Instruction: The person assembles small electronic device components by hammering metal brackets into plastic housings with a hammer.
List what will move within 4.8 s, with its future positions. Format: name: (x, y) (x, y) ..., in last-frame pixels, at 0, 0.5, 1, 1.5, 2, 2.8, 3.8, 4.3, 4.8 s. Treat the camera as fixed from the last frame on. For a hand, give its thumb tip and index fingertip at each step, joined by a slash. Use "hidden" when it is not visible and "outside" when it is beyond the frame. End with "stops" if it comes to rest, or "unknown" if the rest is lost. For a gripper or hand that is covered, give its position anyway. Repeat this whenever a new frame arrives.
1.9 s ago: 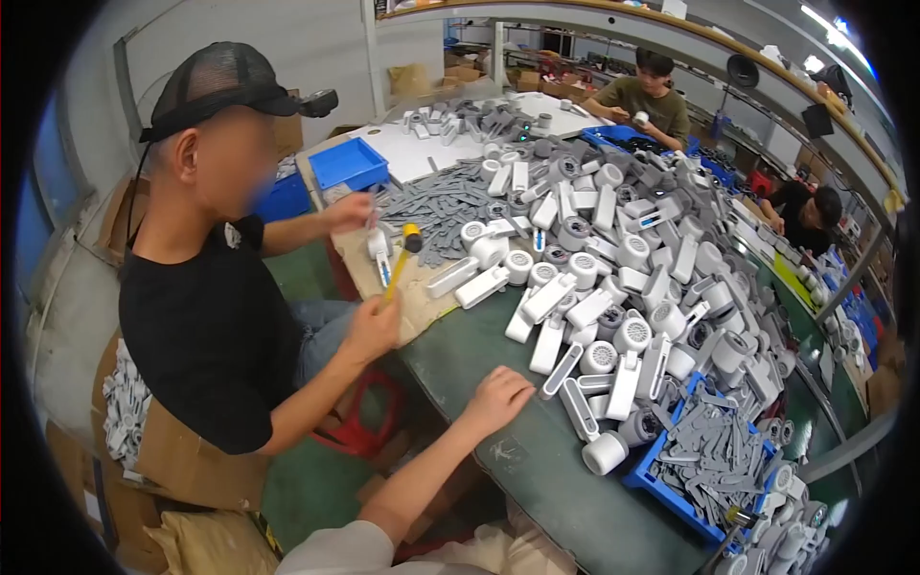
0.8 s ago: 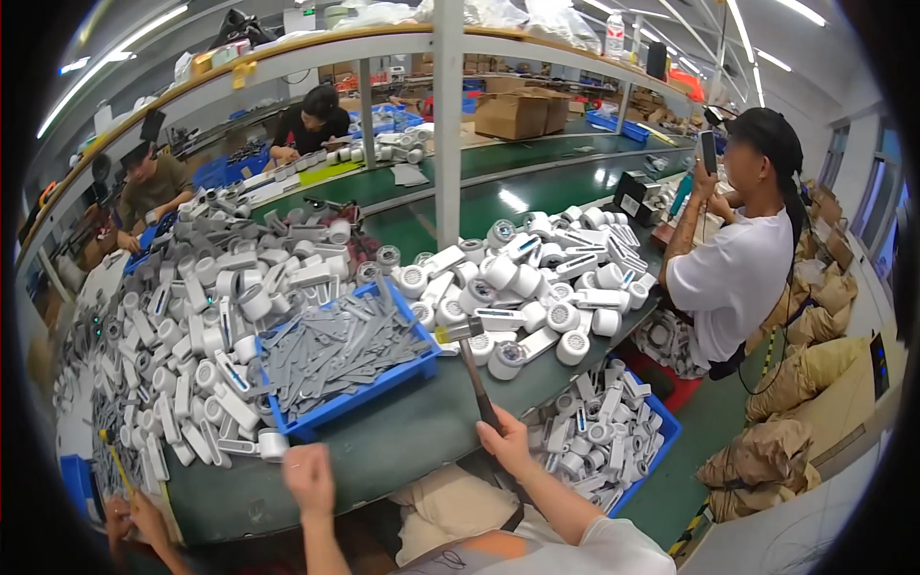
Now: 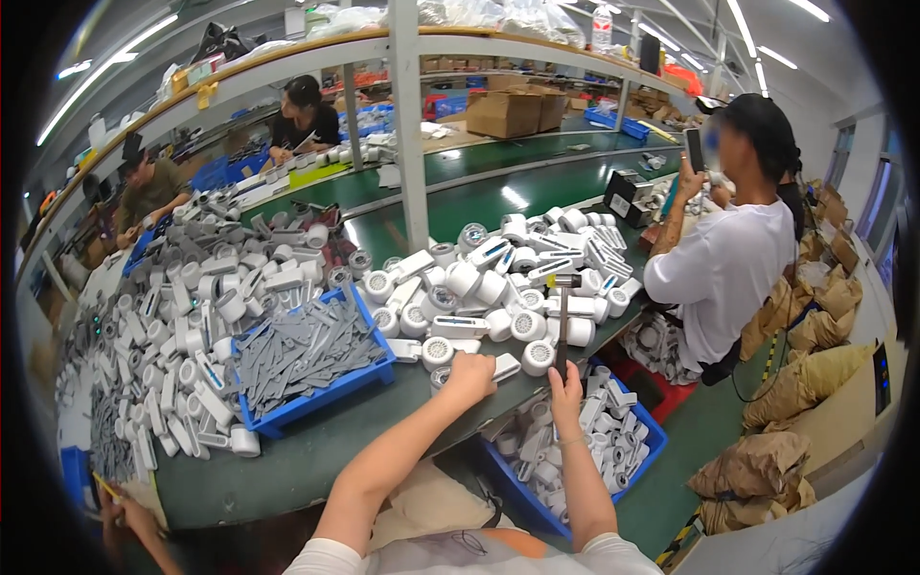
hammer with yellow-tipped head and dark handle: (562, 328) (539, 329) (472, 360) (400, 367) (410, 361) stops
white handheld fan housing: (486, 371) (412, 411) (344, 451) (330, 447) stops
left hand: (491, 386)/(486, 367) (423, 419)/(433, 392) (338, 470)/(313, 456) (288, 393)/(278, 380) (274, 375)/(272, 365) (274, 345)/(264, 340) (258, 361)/(264, 353) (288, 380)/(278, 380) (297, 357)/(278, 361)
right hand: (553, 369)/(557, 361) (532, 371)/(531, 360) (474, 404)/(470, 397) (417, 413)/(414, 401) stops

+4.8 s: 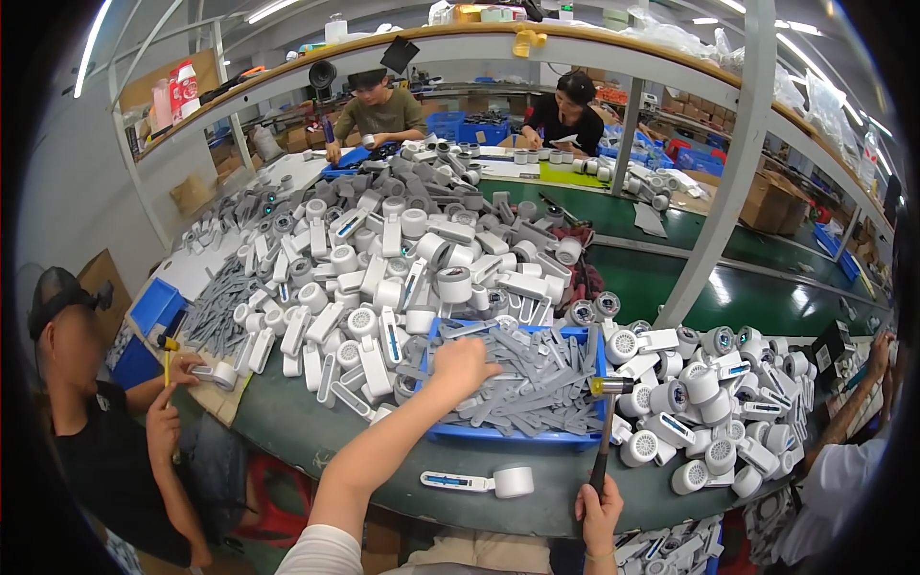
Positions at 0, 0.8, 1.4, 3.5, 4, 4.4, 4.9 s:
bunch of gray cover strips: hidden (463, 353) (507, 338) (530, 358) (544, 334) (544, 344) (543, 325)
left hand: (498, 371)/(473, 362) (486, 368)/(477, 363) (510, 355)/(513, 352) (555, 383)/(537, 366) (559, 351)/(543, 351) (556, 363)/(538, 357) (549, 339)/(537, 337)

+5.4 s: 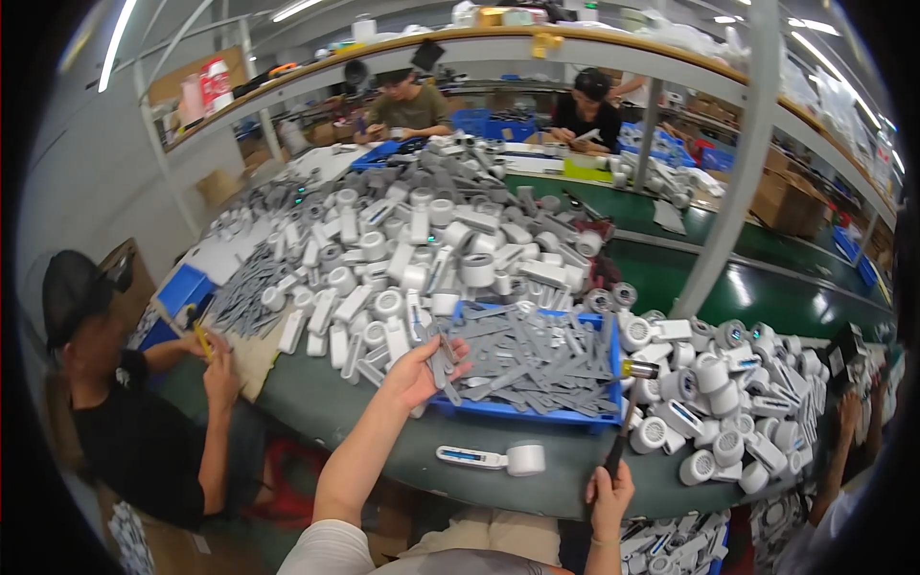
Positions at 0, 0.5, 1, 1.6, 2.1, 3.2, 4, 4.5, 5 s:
hammer with yellow-tipped head and dark handle: (624, 424) (628, 421) (626, 420) (631, 422) (625, 420) (532, 490) (535, 487) (513, 497) (497, 495)
white handheld fan housing: (494, 460) (494, 460) (494, 460) (494, 460) (494, 460) (497, 459) (506, 463) (512, 459) (515, 456)
bunch of gray cover strips: (441, 364) (304, 312) hidden hidden hidden hidden hidden hidden hidden
gray cover strip: hidden hidden hidden hidden (488, 322) (479, 456) (487, 463) (499, 461) (500, 457)
left hand: (431, 335)/(444, 338) (299, 296)/(305, 295) (262, 259)/(241, 258) (471, 331)/(469, 321) (492, 325)/(490, 322) (478, 460)/(484, 449) (483, 468)/(480, 451) stops
right hand: (599, 469)/(604, 457) (603, 465)/(603, 465) (602, 464)/(604, 459) (604, 469)/(609, 456) (598, 469)/(603, 456) (541, 540)/(556, 516) (548, 538)/(558, 514) (542, 547)/(547, 522) (531, 543)/(532, 520)

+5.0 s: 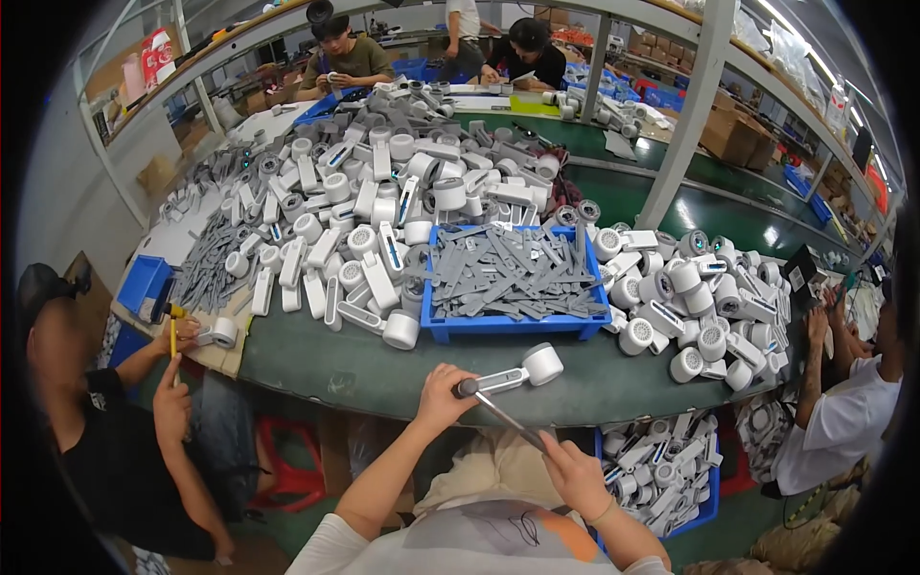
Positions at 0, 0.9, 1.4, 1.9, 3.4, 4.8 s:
hammer with yellow-tipped head and dark handle: (506, 417) (514, 421) (553, 409) (563, 399) (666, 453) (615, 392)
white handheld fan housing: (512, 377) (514, 379) (513, 381) (475, 372) hidden hidden
white handheld fan housing: hidden hidden hidden hidden (710, 339) (553, 389)
gray cover strip: (497, 381) (501, 383) (493, 387) (456, 380) hidden hidden
left hand: (482, 399)/(473, 384) (482, 398)/(475, 383) (485, 398)/(478, 382) (446, 388)/(437, 374) (698, 360)/(707, 328) (547, 398)/(569, 389)
right hand: (550, 461)/(546, 436) (549, 464)/(549, 440) (576, 459)/(579, 432) (577, 446)/(585, 421) (640, 485)/(661, 472) (601, 439)/(616, 415)

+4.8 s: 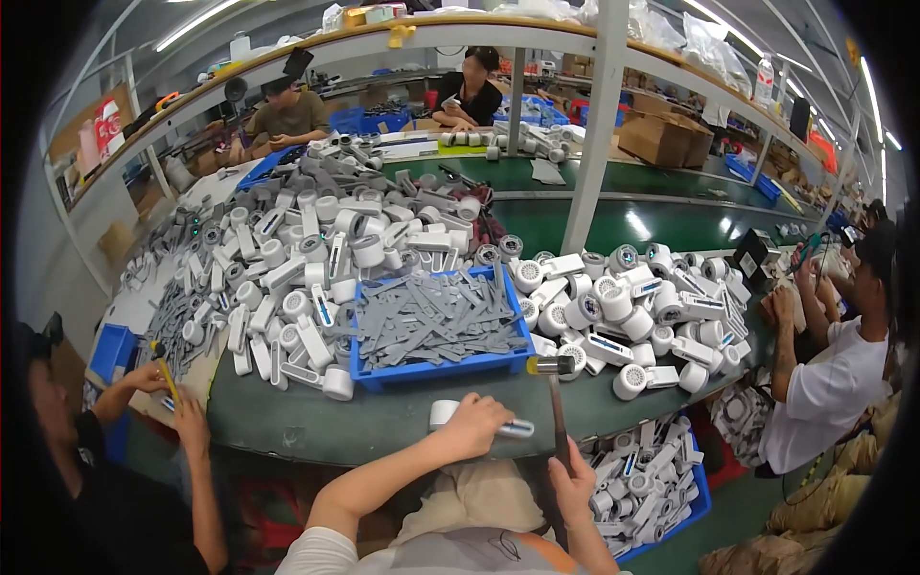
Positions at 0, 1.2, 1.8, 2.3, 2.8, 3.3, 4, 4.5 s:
hammer with yellow-tipped head and dark handle: (558, 414) (558, 414) (543, 425) (539, 424) (535, 428) (536, 429) (508, 424) (498, 423)
white handheld fan housing: (482, 421) (448, 405) stops
gray cover strip: hidden (411, 359) (387, 404) (415, 413) (426, 411) (443, 411) stops
left hand: (489, 430)/(508, 418) (420, 367)/(414, 357) (396, 417)/(399, 414) (423, 427)/(425, 415) (423, 418)/(425, 404) (449, 412)/(450, 395) (450, 417)/(451, 396) (450, 416)/(436, 385)
right hand: (551, 461)/(562, 436) (552, 467)/(562, 442) (537, 475)/(548, 452) (534, 477)/(543, 452) (533, 480)/(541, 457) (535, 480)/(544, 457) (536, 466)/(537, 440) (537, 463)/(535, 437)

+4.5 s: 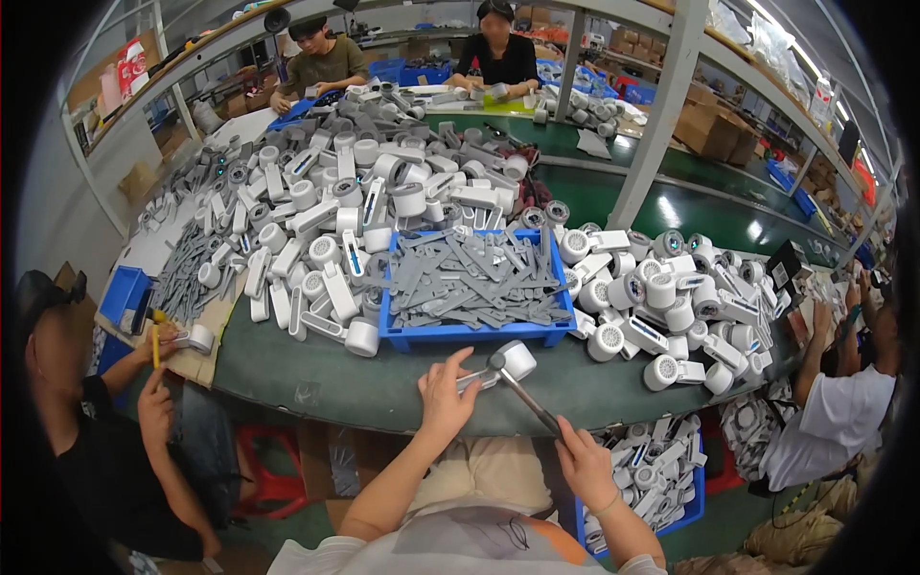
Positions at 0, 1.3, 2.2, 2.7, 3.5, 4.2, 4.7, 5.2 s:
hammer with yellow-tipped head and dark handle: (528, 400) (480, 422) (538, 401) (537, 401) (577, 415) (668, 475) (627, 413) (601, 389)
white handheld fan housing: (489, 375) (479, 376) (474, 383) (408, 403) hidden hidden hidden hidden
white handheld fan housing: (673, 372) (673, 372) (673, 372) (673, 372) (673, 372) (659, 373) (558, 383) (475, 375)
gray cover strip: (474, 381) (471, 381) (462, 385) (406, 406) hidden hidden hidden hidden
left hand: (478, 387)/(467, 352) (462, 396)/(427, 347) (455, 400)/(445, 362) (392, 410)/(398, 388) (543, 334)/(553, 325) (676, 385)/(675, 381) (521, 420)/(541, 418) (491, 291)/(487, 278)
right hand: (561, 447)/(563, 420) (524, 464)/(520, 440) (559, 451)/(564, 425) (543, 447)/(555, 422) (566, 469)/(585, 448) (633, 510)/(653, 495) (607, 460)/(623, 437) (589, 437)/(601, 413)

